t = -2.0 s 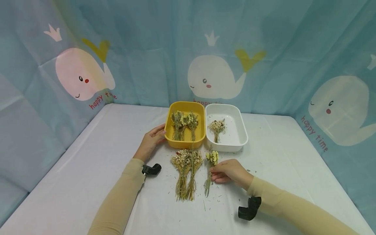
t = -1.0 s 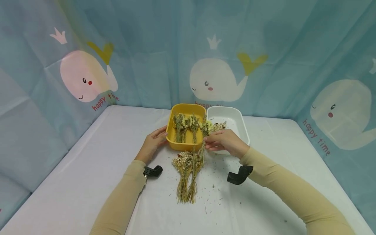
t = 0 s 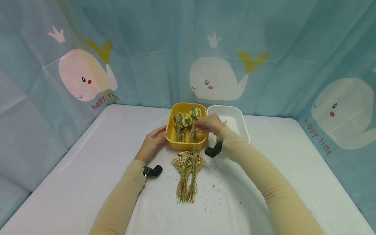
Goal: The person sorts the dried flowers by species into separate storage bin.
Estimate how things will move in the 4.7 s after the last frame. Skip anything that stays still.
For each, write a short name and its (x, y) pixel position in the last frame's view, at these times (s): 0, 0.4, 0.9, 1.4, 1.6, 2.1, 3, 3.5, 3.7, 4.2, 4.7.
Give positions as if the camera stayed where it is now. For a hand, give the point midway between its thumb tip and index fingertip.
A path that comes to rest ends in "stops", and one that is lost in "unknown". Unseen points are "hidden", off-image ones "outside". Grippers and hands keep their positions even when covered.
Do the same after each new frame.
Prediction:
right hand: (189, 123) (185, 125) (184, 128) (185, 130) (187, 126) (196, 138) (203, 163) (197, 174) (195, 177) (191, 179) (191, 177)

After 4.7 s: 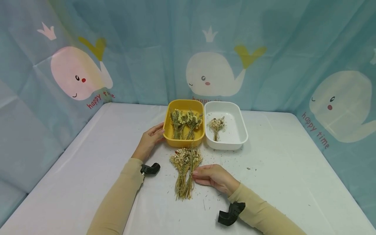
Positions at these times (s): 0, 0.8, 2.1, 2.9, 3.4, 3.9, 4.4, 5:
cream dried flower bunch: (193, 170) (194, 170) (201, 164) (218, 132) (221, 120) (219, 119) (219, 119) (214, 123)
right hand: (189, 174) (191, 172) (198, 168) (216, 135) (219, 122) (217, 120) (216, 120) (211, 125)

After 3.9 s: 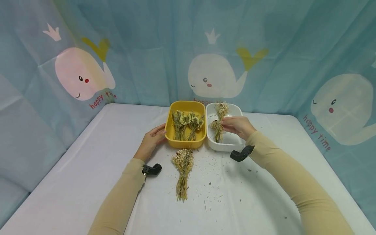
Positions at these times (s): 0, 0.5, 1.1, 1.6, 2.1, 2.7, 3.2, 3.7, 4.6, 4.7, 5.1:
cream dried flower bunch: (221, 120) (220, 120) (215, 124) stops
right hand: (219, 121) (218, 121) (213, 126) (212, 126) (211, 126) (203, 143) (193, 163) (184, 173) (176, 176) (174, 177) (172, 177)

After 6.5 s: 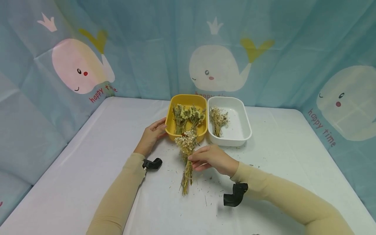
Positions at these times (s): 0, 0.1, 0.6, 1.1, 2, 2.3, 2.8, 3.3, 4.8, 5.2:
cream and red dried flower bunch: (189, 155) (191, 153) (202, 150) (202, 155) (210, 148) (212, 147) (210, 147) (212, 137) (229, 116) (226, 118)
tan dried flower bunch: (187, 168) (188, 168) (199, 169) (199, 169) (200, 167) (200, 168) (202, 166) stops
right hand: (185, 160) (188, 158) (198, 155) (201, 161) (210, 153) (212, 152) (210, 151) (211, 142) (227, 118) (224, 122)

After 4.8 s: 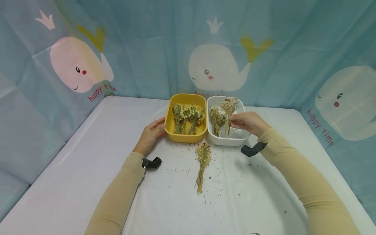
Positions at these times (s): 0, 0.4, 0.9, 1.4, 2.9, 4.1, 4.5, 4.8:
cream and red dried flower bunch: (229, 116) (226, 118) (224, 120) stops
right hand: (226, 118) (223, 121) (221, 123) (221, 126) (214, 156) (197, 170) stops

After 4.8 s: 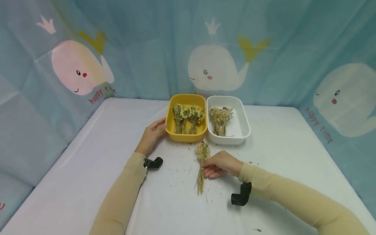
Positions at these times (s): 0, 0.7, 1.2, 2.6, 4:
tan dried flower bunch: (202, 166) (205, 171) (209, 159) (219, 131) (225, 116)
right hand: (198, 170) (201, 175) (205, 165) (216, 134) (223, 116)

